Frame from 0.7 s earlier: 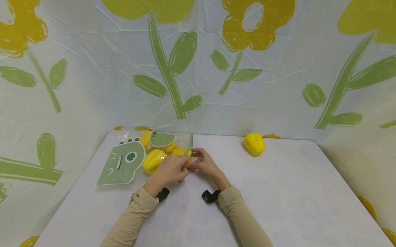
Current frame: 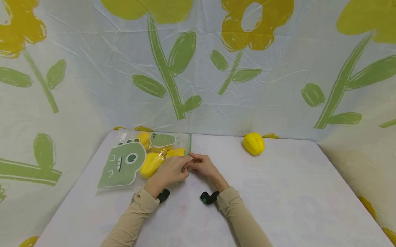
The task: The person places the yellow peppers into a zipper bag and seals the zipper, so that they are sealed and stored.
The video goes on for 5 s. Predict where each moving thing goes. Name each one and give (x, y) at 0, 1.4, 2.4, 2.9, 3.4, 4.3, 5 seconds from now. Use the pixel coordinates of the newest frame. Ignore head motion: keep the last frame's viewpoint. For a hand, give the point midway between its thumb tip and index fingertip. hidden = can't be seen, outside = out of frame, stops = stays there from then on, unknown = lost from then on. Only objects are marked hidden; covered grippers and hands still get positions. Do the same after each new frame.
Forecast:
clear zipper bag with green dinosaur print: (147, 159) (155, 158) (161, 158) stops
yellow bell pepper: (176, 154) (182, 153) (191, 155) (193, 151) (193, 146) stops
left hand: (185, 170) (193, 172) (200, 172) stops
right hand: (188, 160) (200, 149) (204, 155) (202, 154) (201, 148) (231, 134) (253, 138)

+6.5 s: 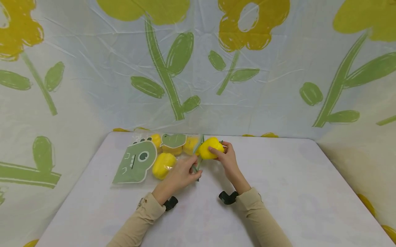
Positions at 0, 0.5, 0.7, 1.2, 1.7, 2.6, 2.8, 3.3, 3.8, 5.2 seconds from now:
yellow bell pepper: (211, 148) (202, 157) (199, 158) (192, 157) (190, 158) (183, 157) stops
right hand: (216, 145) (203, 158) (201, 160) (201, 160) (204, 161) (203, 163) (202, 164) (205, 159) (203, 159) (203, 181)

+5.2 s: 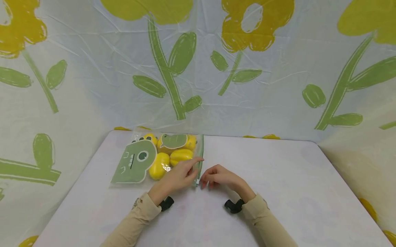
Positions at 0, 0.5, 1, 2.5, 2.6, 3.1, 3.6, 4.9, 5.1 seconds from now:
left hand: (202, 167) (195, 179) (202, 174) (199, 188) stops
right hand: (203, 182) (200, 178) (202, 179) (203, 182) (202, 180) (202, 180) (201, 178) (201, 173) (201, 173)

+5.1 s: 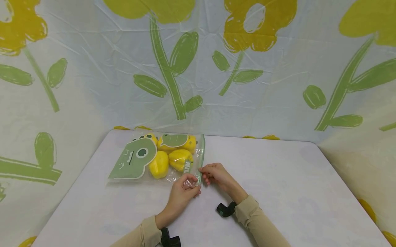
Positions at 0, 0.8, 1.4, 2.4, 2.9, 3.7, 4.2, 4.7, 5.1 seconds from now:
clear zipper bag with green dinosaur print: (159, 157) (159, 156) (158, 156) (159, 156) (159, 156) (161, 157) (160, 158) (161, 158) (168, 159)
left hand: (200, 186) (201, 186) (201, 187) (201, 187) (202, 187) (205, 192) (142, 151) (133, 150) (141, 151)
right hand: (201, 174) (202, 159) (200, 146) (201, 141) (202, 158) (203, 160) (203, 160) (203, 160) (210, 160)

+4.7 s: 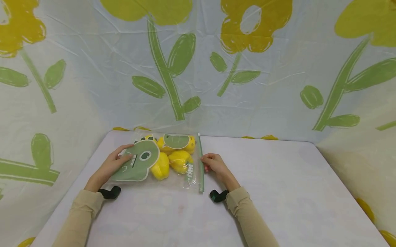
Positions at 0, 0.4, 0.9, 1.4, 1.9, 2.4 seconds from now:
clear zipper bag with green dinosaur print: (160, 159) (167, 160) (198, 159) stops
left hand: (132, 151) (140, 152) (169, 150) (169, 151) (166, 153) (165, 154)
right hand: (202, 161) (209, 160) (237, 161) stops

